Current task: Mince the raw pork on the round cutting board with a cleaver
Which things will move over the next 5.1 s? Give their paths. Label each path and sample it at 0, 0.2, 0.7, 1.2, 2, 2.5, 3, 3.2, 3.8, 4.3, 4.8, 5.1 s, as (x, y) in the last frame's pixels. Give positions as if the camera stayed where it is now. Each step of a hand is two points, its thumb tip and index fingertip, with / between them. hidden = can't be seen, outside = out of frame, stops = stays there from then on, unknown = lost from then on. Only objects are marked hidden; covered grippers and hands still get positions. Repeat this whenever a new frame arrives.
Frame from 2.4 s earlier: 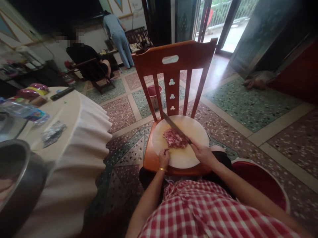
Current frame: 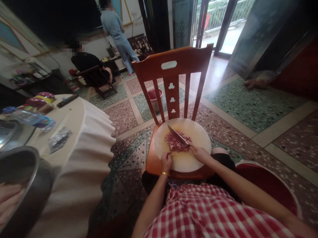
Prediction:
steel cleaver: (178, 136) (178, 124) (181, 136) (186, 130) (185, 127) (182, 135) (178, 140) (172, 131) (173, 137) (172, 138) (179, 146) (185, 135)
left hand: (169, 154)/(171, 152) (169, 154)/(172, 153) (169, 154)/(172, 153) (167, 151)/(169, 149) (161, 121)/(162, 122) (173, 142)/(173, 139) (168, 148)/(168, 147) (167, 149)/(168, 148) (166, 152)/(168, 151) (163, 154)/(164, 153) (168, 155)/(168, 150) (171, 154)/(168, 147)
right hand: (191, 146)/(187, 139) (191, 143)/(188, 136) (194, 146)/(191, 139) (201, 149)/(197, 141) (199, 147)/(196, 139) (196, 148)/(193, 141) (190, 152)/(187, 145) (189, 152)/(185, 144) (190, 156)/(186, 148) (191, 158)/(186, 149) (192, 157)/(187, 150) (203, 153)/(200, 145)

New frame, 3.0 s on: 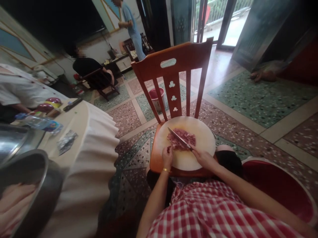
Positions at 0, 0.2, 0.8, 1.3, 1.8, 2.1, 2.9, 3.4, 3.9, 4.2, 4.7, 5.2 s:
steel cleaver: (180, 139) (174, 130) (175, 136) (173, 137) (181, 145) (187, 133) (179, 139) (178, 139) (177, 131) (180, 137) (178, 122) (182, 129)
left hand: (171, 147)/(171, 146) (169, 148)/(171, 147) (169, 151)/(171, 150) (166, 153)/(167, 152) (172, 154)/(171, 149) (174, 152)/(171, 146) (170, 151)/(169, 148) (170, 152)/(171, 150) (169, 152)/(171, 150) (171, 151)/(172, 150) stops
right hand: (193, 150)/(189, 143) (192, 151)/(188, 142) (193, 155)/(188, 146) (193, 156)/(188, 147) (195, 156)/(190, 148) (206, 151)/(203, 144) (192, 152)/(189, 145) (191, 149)/(187, 142) (193, 146)/(189, 139) (193, 147)/(188, 141) (194, 142)/(190, 134) (195, 142)/(192, 135)

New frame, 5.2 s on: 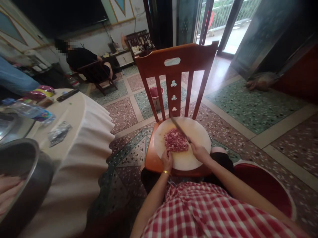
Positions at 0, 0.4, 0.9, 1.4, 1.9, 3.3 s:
steel cleaver: (181, 130) (181, 133) (184, 128) (186, 127) (189, 136) (173, 142)
right hand: (193, 144)/(191, 136) (193, 145)/(190, 137) (197, 144)/(194, 137) (199, 146)/(196, 138) (200, 147)/(197, 141) (187, 154)/(183, 146)

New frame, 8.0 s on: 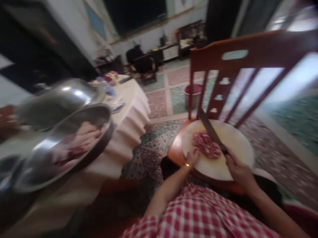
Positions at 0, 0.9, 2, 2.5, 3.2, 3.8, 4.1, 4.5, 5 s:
steel cleaver: hidden hidden (208, 138) (212, 136) (210, 130) (209, 132) (213, 141) (214, 137) (213, 124)

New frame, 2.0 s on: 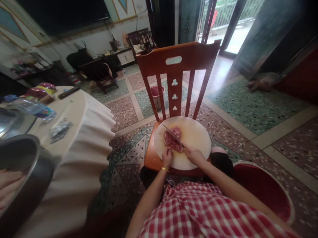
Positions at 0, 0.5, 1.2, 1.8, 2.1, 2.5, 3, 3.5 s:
steel cleaver: (174, 136) (175, 134) (172, 129) (171, 131) (177, 138) (177, 134) (173, 124) (179, 133)
right hand: (186, 149)/(183, 143) (188, 150)/(185, 141) (189, 150)/(185, 142) (188, 149)/(184, 141) (189, 149)/(185, 142) (189, 146)/(185, 140) (189, 146)/(186, 137) (192, 145)/(189, 138)

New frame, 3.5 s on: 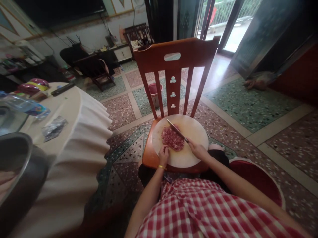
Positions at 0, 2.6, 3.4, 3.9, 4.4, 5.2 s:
steel cleaver: (177, 131) (173, 128) (179, 125) (175, 139) (174, 127) (174, 124)
right hand: (190, 142)/(187, 136) (188, 128)/(188, 127) (191, 148)/(190, 137) (188, 151)/(183, 143) (189, 149)/(186, 139) (190, 149)/(187, 139)

